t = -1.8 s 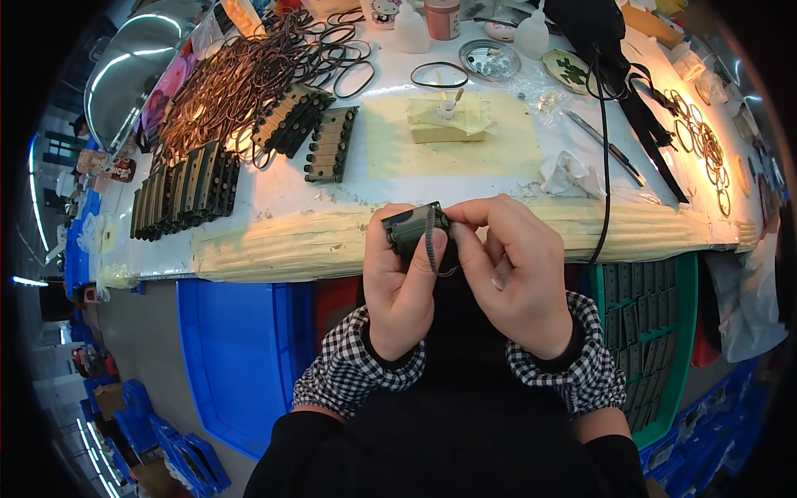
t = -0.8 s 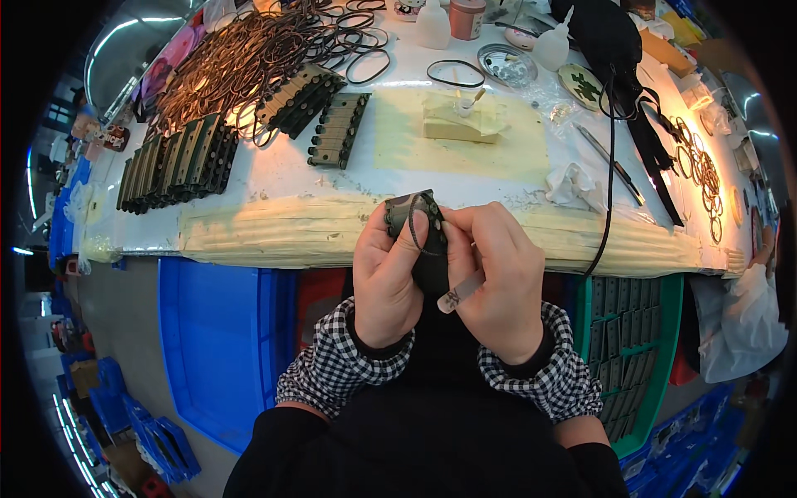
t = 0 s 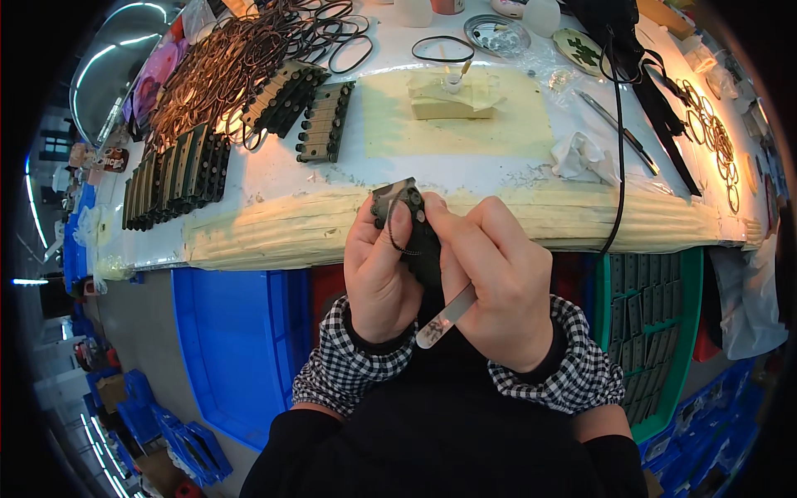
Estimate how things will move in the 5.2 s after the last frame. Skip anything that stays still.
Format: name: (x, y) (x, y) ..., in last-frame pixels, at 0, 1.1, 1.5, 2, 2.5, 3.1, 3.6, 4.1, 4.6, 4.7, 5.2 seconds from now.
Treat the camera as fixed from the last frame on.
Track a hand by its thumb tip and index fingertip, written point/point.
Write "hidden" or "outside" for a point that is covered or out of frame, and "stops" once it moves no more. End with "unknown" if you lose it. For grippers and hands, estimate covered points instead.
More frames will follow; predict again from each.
dark green toy tank chassis: (408, 222) (432, 214) (437, 225) (413, 228) (407, 225) (422, 227) (412, 226) (419, 230) (422, 230) (423, 232) (428, 241)
black rubber track loop: (394, 224) hidden hidden hidden (400, 259) (386, 250) (401, 260) (387, 264) stops
metal tweezers: (450, 314) (554, 275) (548, 292) (546, 298) (541, 323) (540, 344) (535, 310) (512, 333) (491, 335) (490, 335) (511, 342)
left hand: (381, 206)/(412, 193) (448, 235)/(449, 223) (451, 245)/(441, 230) (447, 253)/(445, 242) (411, 243)/(403, 207) (384, 226)/(416, 194) (413, 243)/(400, 216) (401, 236)/(415, 194) (400, 234)/(414, 205) (399, 233)/(420, 207) (392, 228)/(437, 206)
right hand: (449, 242)/(433, 205) (478, 244)/(481, 250) (480, 260)/(485, 263) (478, 261)/(484, 275) (466, 274)/(479, 251) (468, 273)/(480, 253) (468, 251)/(475, 229) (464, 242)/(459, 210) (467, 250)/(454, 212) (463, 247)/(451, 218) (471, 265)/(453, 227)

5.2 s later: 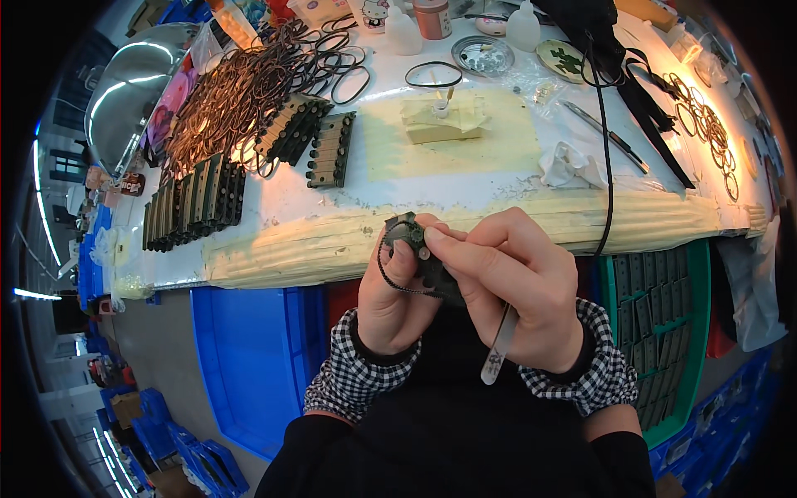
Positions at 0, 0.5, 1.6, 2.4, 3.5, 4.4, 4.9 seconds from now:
dark green toy tank chassis: (421, 254) (425, 258) (412, 240) (404, 252) (401, 212) (387, 215) (382, 219)
black rubber track loop: (389, 271) (392, 273) (441, 238) (418, 256) (408, 206) (376, 219) (387, 216)
metal tweezers: (501, 341) (480, 355) (502, 306) (430, 357) (474, 296) (468, 310) (488, 298)
left hand: (389, 245)/(429, 223) (392, 247)/(430, 224) (436, 250)/(426, 220) (396, 255)/(420, 239) (361, 177)/(391, 162) (353, 179)/(383, 162) (342, 173)/(375, 176)
right hand: (461, 274)/(439, 240) (471, 281)/(446, 237) (449, 270)/(469, 276) (412, 297)/(433, 293) (449, 255)/(449, 241) (424, 263)/(420, 236) (430, 268)/(422, 249)

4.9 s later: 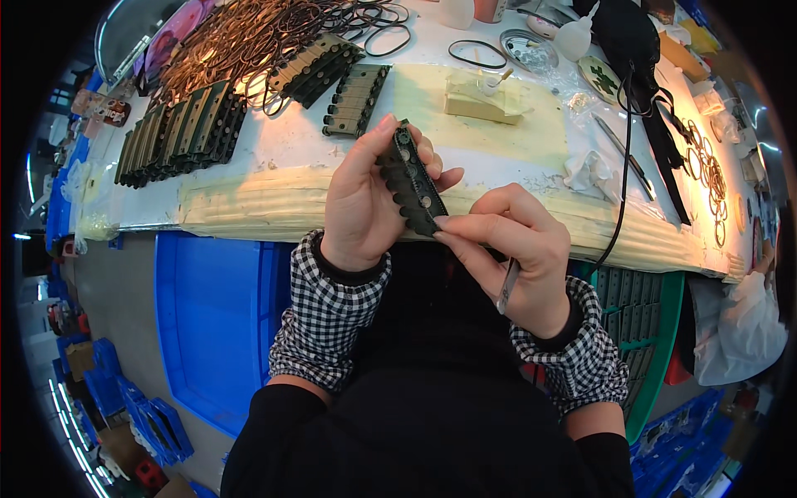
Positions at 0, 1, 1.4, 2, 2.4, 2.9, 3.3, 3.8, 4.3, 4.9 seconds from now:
dark green toy tank chassis: (411, 181) (418, 189) (425, 186) (427, 190) (425, 187) (422, 187) (412, 175) (418, 178) (419, 185) (416, 178)
black rubber track loop: (417, 178) (422, 190) (432, 187) (441, 189) (440, 186) (436, 183) (422, 174) (432, 173) (435, 180) (427, 175)
metal tweezers: (508, 284) (474, 290) (484, 291) (486, 310) (487, 305) (488, 311) (485, 327) (526, 229) (493, 272) (500, 314)
left hand: (375, 122)/(413, 133) (389, 137)/(421, 133) (397, 131)/(427, 128) (401, 130)/(432, 132) (392, 126)/(425, 127) (387, 126)/(419, 127) (363, 121)/(397, 120) (382, 126)/(412, 118) (387, 122)/(418, 125) (374, 120)/(408, 120)
right hand: (450, 243)/(449, 221) (457, 252)/(460, 235) (463, 249)/(467, 236) (471, 257)/(474, 243) (473, 245)/(479, 237) (464, 248)/(475, 241) (449, 255)/(453, 233) (459, 233)/(470, 231) (454, 237)/(465, 231) (460, 242)/(461, 222)

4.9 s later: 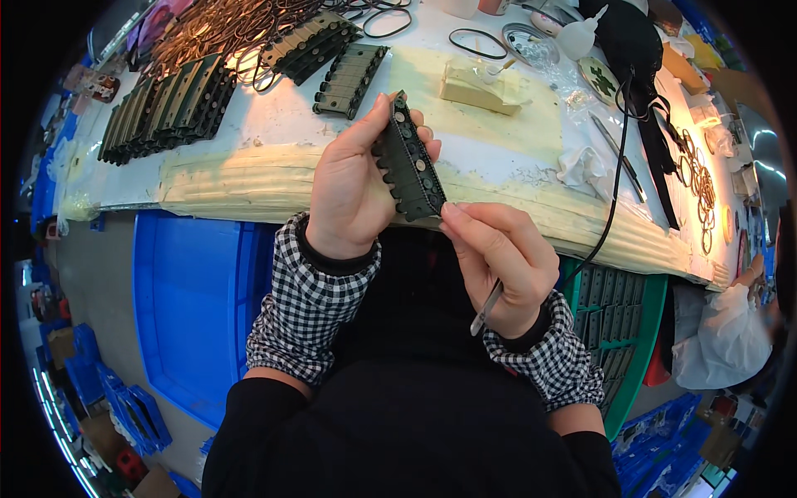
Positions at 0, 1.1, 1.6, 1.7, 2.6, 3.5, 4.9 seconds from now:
dark green toy tank chassis: (408, 159) (406, 160) (403, 152) (404, 152) (336, 65) stops
metal tweezers: (488, 305) (453, 274) (485, 289) (464, 282) (583, 293) (535, 322) (528, 279)
green and tan toy tank chassis: (350, 80) (350, 80) (350, 80) (350, 80) (400, 163) (418, 189) (414, 165)
left hand: (368, 99)/(404, 101) (371, 96)/(399, 101) (360, 93)/(390, 97) (362, 95)/(390, 96) (358, 99)/(394, 94) (381, 110)/(428, 117) (390, 96)/(423, 107)
right hand: (449, 229)/(453, 208) (442, 218)/(454, 206) (447, 218)/(453, 188) (444, 210)/(452, 182) (614, 339)/(522, 219) (482, 310)/(487, 287) (481, 264)/(485, 244)

